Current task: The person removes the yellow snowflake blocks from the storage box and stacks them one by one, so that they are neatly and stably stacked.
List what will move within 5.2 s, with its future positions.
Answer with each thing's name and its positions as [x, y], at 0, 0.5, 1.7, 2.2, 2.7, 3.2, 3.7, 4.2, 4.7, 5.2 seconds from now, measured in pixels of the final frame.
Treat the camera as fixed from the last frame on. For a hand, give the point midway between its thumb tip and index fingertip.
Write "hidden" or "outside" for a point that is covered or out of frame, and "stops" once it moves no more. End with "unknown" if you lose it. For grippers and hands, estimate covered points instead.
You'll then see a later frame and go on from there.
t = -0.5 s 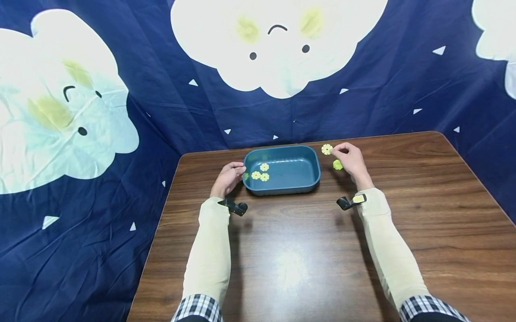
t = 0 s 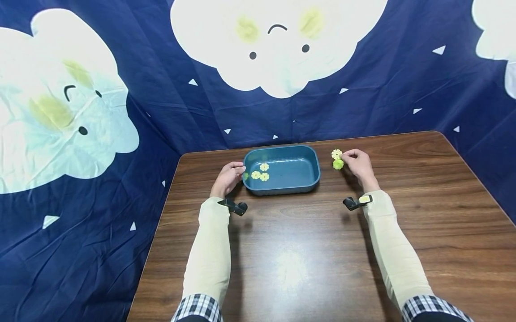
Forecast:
right hand: [337, 156] [340, 161] [342, 161] [340, 154] [325, 148] [303, 147] [284, 154] [268, 166] [260, 173] [257, 177]

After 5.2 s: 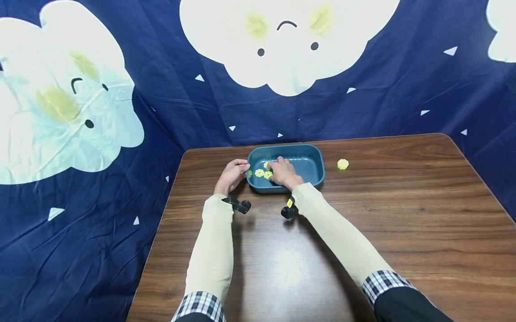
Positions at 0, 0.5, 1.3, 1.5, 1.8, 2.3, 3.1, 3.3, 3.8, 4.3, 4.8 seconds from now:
yellow snowflake block: [268, 174] [271, 175] [270, 171] [271, 169] [274, 164] [287, 156] [311, 149] [317, 149] [333, 151] [341, 157] [343, 161]
right hand: [261, 175] [266, 176] [265, 170] [266, 167] [271, 162] [285, 154] [311, 148] [317, 148] [333, 151] [342, 158] [344, 161]

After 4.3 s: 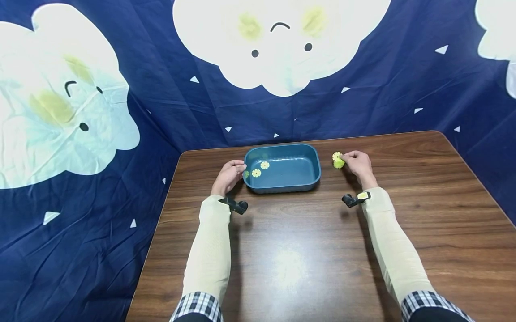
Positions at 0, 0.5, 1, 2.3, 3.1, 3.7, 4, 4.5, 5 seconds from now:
right hand: [337, 157] [340, 161] [340, 161] [332, 148] [290, 148] [266, 162] [258, 166] [253, 171] [251, 174]

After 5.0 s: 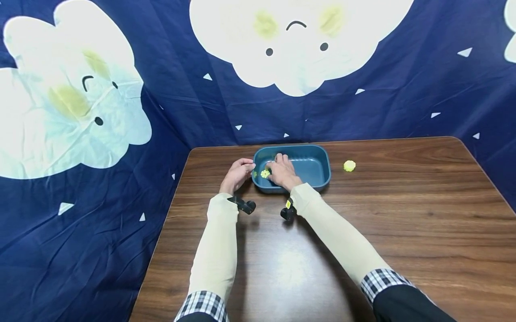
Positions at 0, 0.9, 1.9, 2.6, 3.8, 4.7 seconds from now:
yellow snowflake block: [265, 174] [266, 175] [274, 166] [291, 156] [338, 150] [351, 163]
right hand: [260, 174] [263, 174] [269, 164] [288, 154] [337, 150] [351, 161]

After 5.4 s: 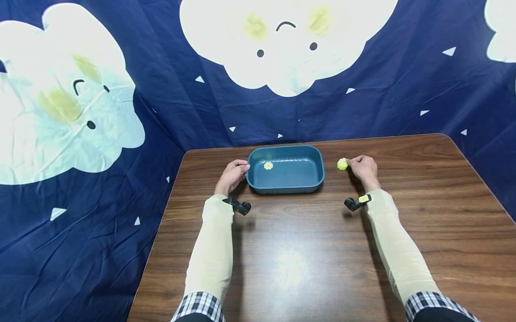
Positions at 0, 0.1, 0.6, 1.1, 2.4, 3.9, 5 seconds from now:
right hand: [344, 162] [345, 161] [347, 155] [331, 145] [273, 161] [266, 172] [272, 164]

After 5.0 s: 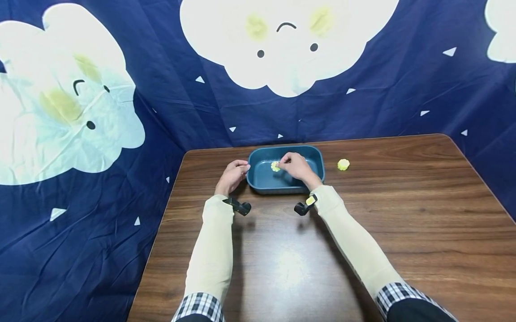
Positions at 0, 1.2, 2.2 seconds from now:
yellow snowflake block: [276, 166] [318, 151] [345, 160]
right hand: [272, 165] [318, 149] [344, 160]

